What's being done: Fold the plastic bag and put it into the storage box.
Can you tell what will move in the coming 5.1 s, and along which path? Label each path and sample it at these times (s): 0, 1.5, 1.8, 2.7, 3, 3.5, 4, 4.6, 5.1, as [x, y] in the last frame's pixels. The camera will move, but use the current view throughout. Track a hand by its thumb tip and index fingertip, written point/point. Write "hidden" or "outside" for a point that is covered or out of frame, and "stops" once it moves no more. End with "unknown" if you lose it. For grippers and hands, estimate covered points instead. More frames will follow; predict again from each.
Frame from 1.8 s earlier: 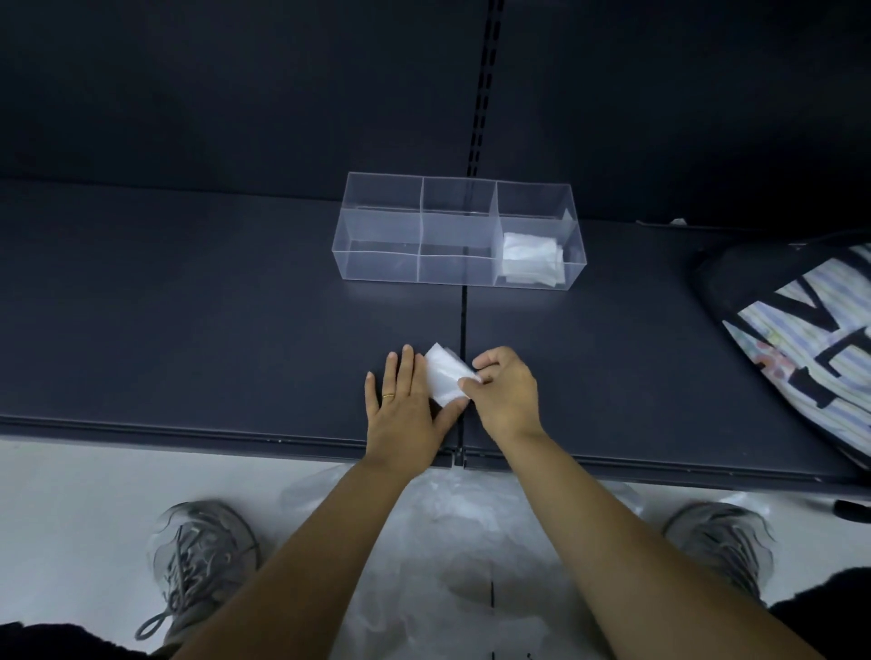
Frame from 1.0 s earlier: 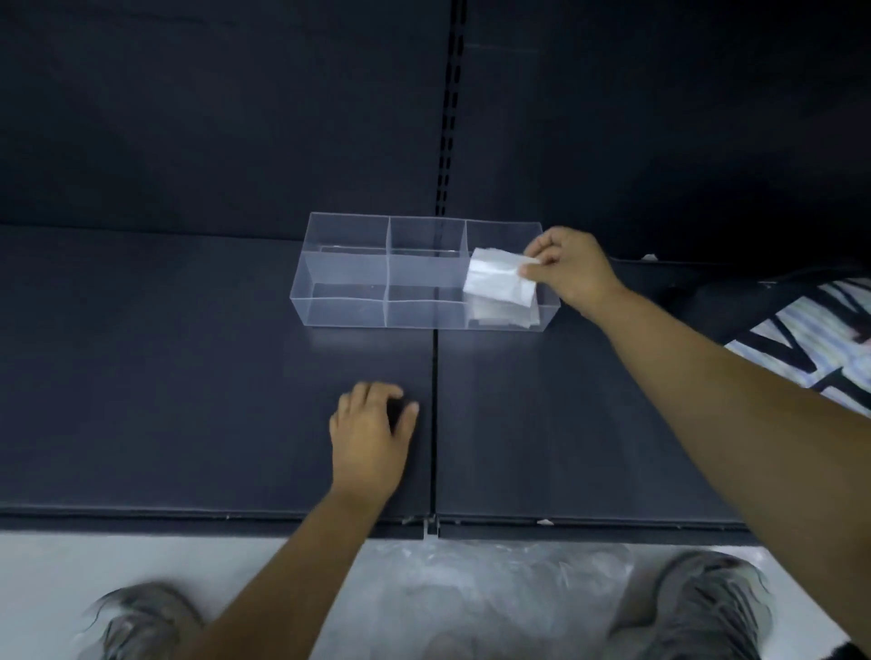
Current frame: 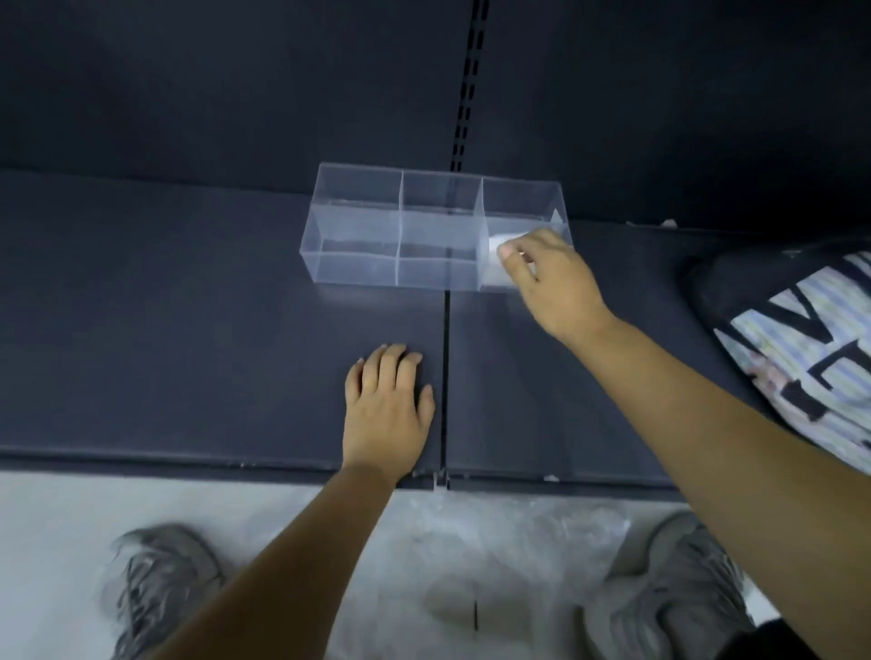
translucent plastic bag: hidden [597, 329] [543, 328] [488, 429] [458, 397] [413, 385] [395, 381] [394, 373] [404, 357]
left hand: [421, 387]/[411, 362] [698, 471]/[585, 337] [509, 324]/[431, 192] [401, 321]/[396, 306] [436, 320]/[425, 327] [367, 318]/[368, 330] [336, 307]/[334, 320] [336, 400]/[337, 407] [380, 412]/[379, 426]
right hand: [508, 246]/[502, 257] [623, 298]/[618, 326] [624, 202]/[584, 218] [512, 302]/[530, 337] [524, 334]/[534, 320] [547, 382]/[559, 403] [583, 326]/[583, 325] [504, 416]/[499, 421] [546, 402]/[565, 410]

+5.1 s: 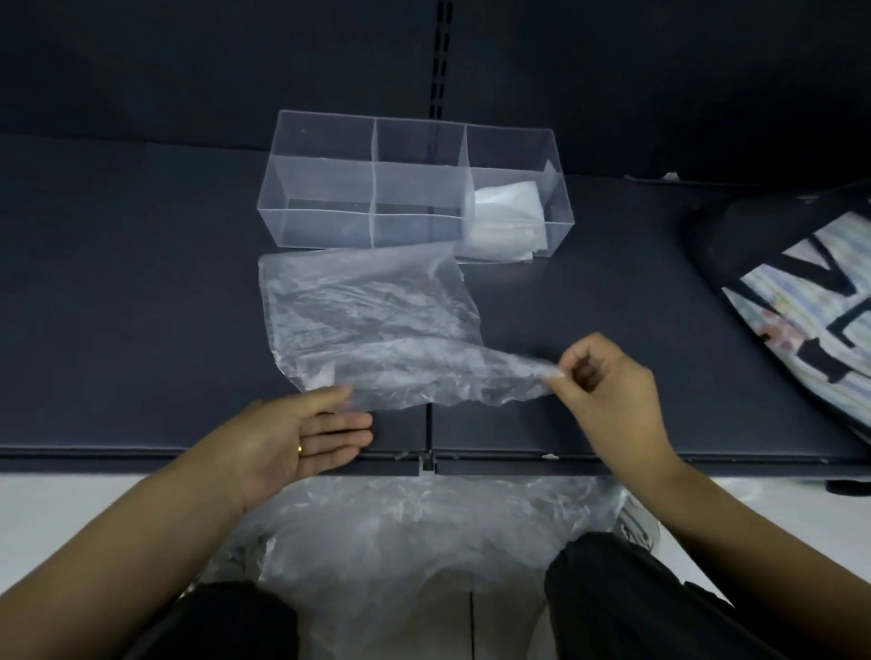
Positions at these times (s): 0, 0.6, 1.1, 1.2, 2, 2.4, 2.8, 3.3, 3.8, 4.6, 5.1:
translucent plastic bag: [381, 327] [411, 339] [418, 334] [434, 338] [442, 348] [433, 351] [443, 351] [528, 354] [477, 360] [466, 360] [432, 361]
left hand: [356, 389]/[357, 406] [338, 385]/[350, 413] [331, 408]/[330, 405] [325, 413]/[325, 405] [323, 398]/[322, 427] [334, 413]/[336, 441] [312, 361]/[317, 371] [388, 433]/[350, 355] [410, 509]/[408, 417] [412, 482]/[425, 396] [372, 423]/[383, 428]
right hand: [543, 372]/[564, 380] [575, 408]/[596, 342] [599, 376]/[608, 359] [618, 376]/[622, 361] [625, 389]/[630, 360] [422, 370]/[428, 309] [423, 367]/[434, 307] [517, 385]/[534, 329] [579, 359]/[602, 312] [541, 355]/[569, 302] [496, 433]/[500, 434]

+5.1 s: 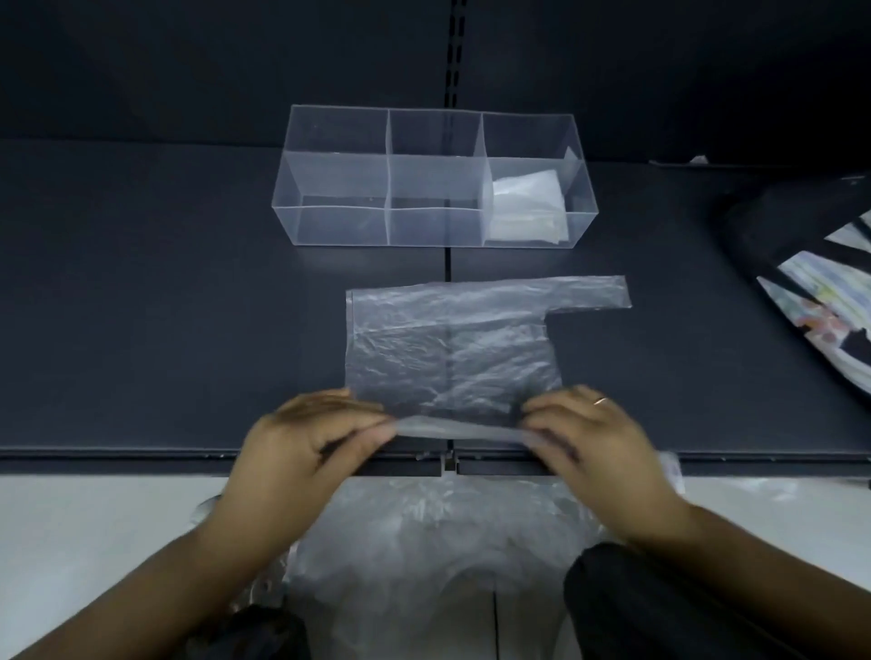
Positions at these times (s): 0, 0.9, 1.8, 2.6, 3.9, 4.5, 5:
translucent plastic bag: [453, 359] [450, 350] [448, 352] [461, 336] [463, 336] [490, 380] [458, 331]
left hand: [394, 425]/[405, 430] [382, 348]/[394, 321] [414, 422]/[406, 349] [382, 368]/[391, 365] [429, 417]/[412, 356] [533, 471]/[522, 353] [466, 323]/[491, 334]
right hand: [520, 433]/[524, 434] [599, 315]/[611, 308] [525, 409]/[528, 388] [509, 346]/[504, 353] [601, 309]/[605, 288] [597, 421]/[595, 405] [490, 403]/[471, 365]

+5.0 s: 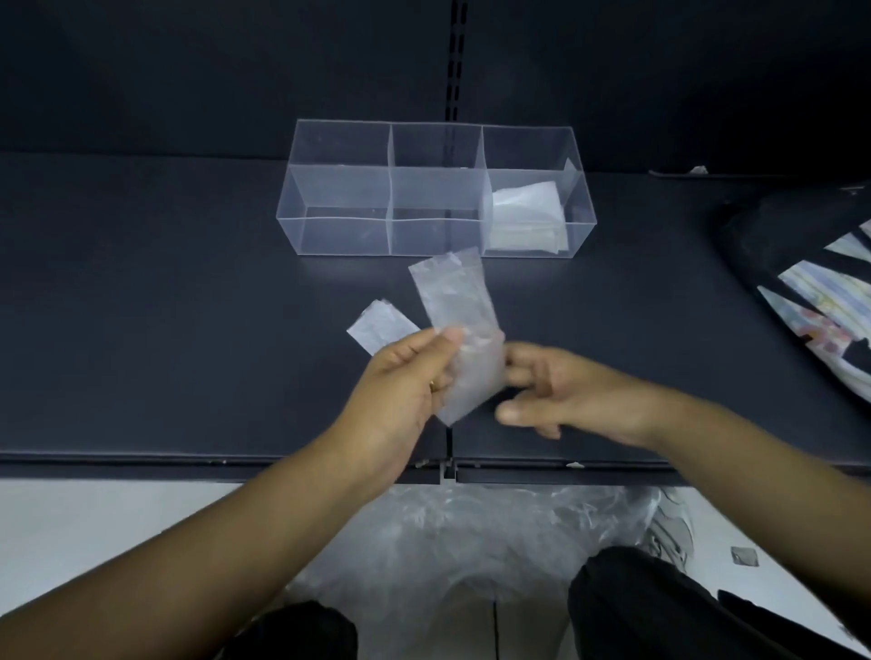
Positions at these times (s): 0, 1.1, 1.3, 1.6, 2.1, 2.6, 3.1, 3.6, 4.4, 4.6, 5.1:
translucent plastic bag: [456, 340] [456, 398] [464, 395] [458, 374] [458, 379] [448, 377] [445, 377] [512, 248] [515, 228] [524, 213] [524, 213]
left hand: [462, 333]/[488, 343] [505, 490]/[490, 404] [481, 447]/[494, 409] [461, 385]/[446, 418] [444, 381]/[451, 347] [448, 403]/[412, 329] [465, 417]/[393, 327] [442, 318]/[437, 331] [429, 424]/[411, 372] stops
right hand: [487, 411]/[469, 374] [512, 428]/[517, 416] [519, 422]/[513, 387] [482, 417]/[474, 393] [460, 379]/[471, 381] [470, 386]/[480, 385] [465, 381]/[477, 380] [538, 241]/[546, 216] [489, 201]/[499, 233] [516, 240]/[516, 247] [531, 478]/[548, 463]

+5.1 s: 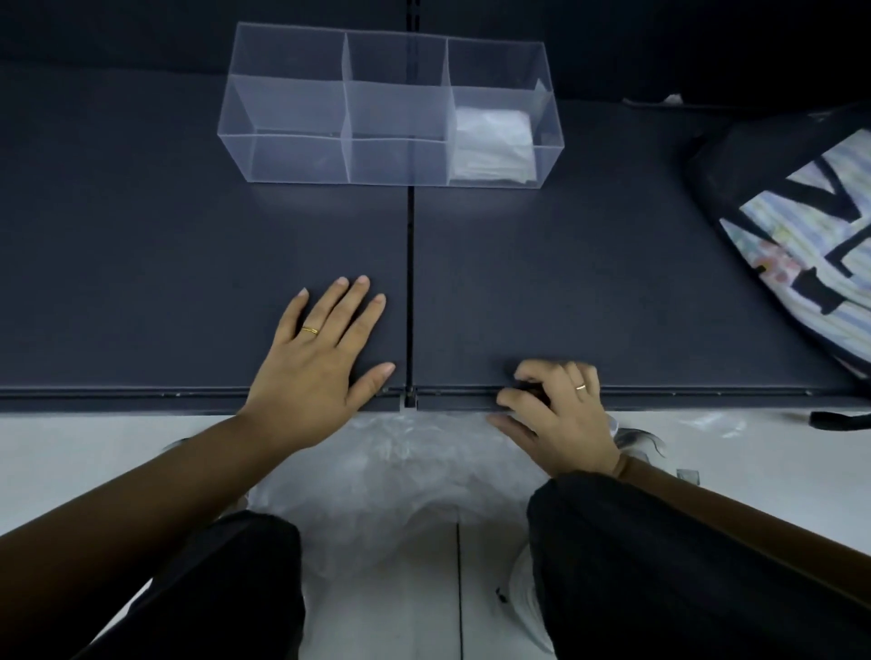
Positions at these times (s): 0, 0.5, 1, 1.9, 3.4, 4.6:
translucent plastic bag: hidden hidden hidden [414, 467] [415, 310] [404, 303]
left hand: [387, 357]/[373, 301] [384, 358]/[372, 299] [370, 367]/[362, 309] [363, 482]/[342, 423] [404, 321]/[413, 312] [331, 246]/[341, 270]
right hand: [491, 405]/[507, 390] [516, 393]/[527, 405] [503, 399]/[515, 396] [458, 433]/[473, 452] [516, 259]/[505, 250] [568, 165]/[538, 204]

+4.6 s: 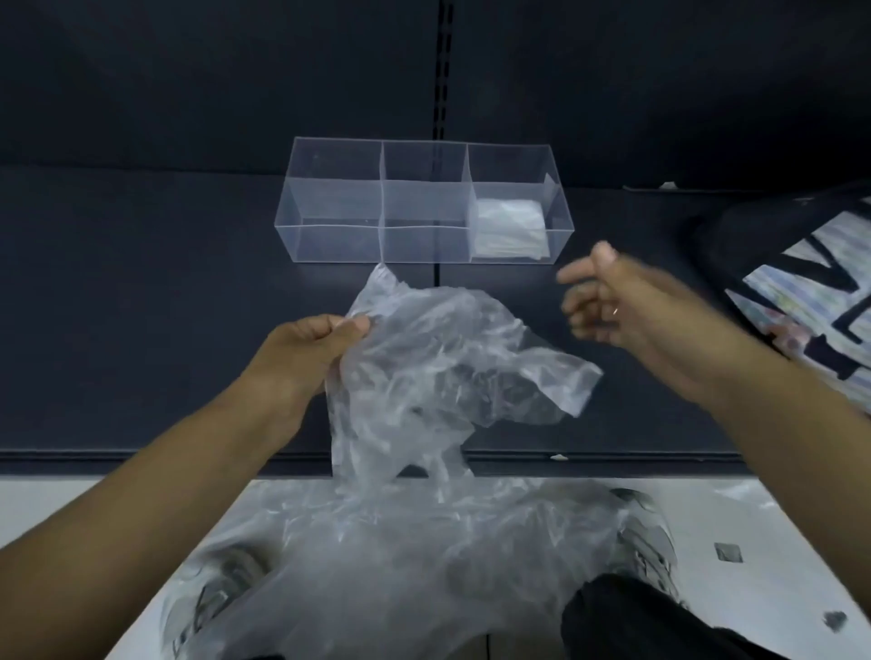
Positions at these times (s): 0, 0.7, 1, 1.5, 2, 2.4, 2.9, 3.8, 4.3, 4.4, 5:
translucent plastic bag: [435, 370] [412, 380] [412, 366] [425, 360] [420, 360] [422, 357] [424, 337] [440, 387] [442, 379] [443, 378] [430, 374]
left hand: [371, 320]/[379, 341] [359, 330]/[366, 344] [323, 314]/[333, 334] [348, 374]/[352, 392] [361, 419]/[361, 443] [364, 412]/[372, 428] [320, 398]/[323, 410] [363, 324]/[350, 320] [325, 302]/[333, 323] [330, 299]/[335, 323] [375, 356]/[349, 299]
right hand: [583, 255]/[557, 284] [508, 334]/[522, 324] [585, 311]/[586, 288] [510, 382]/[518, 376] [483, 473]/[498, 422] [482, 432]/[486, 433] [640, 372]/[630, 364] [578, 282]/[589, 262] [595, 276]/[597, 285] [598, 278]/[598, 287] [506, 385]/[527, 333]

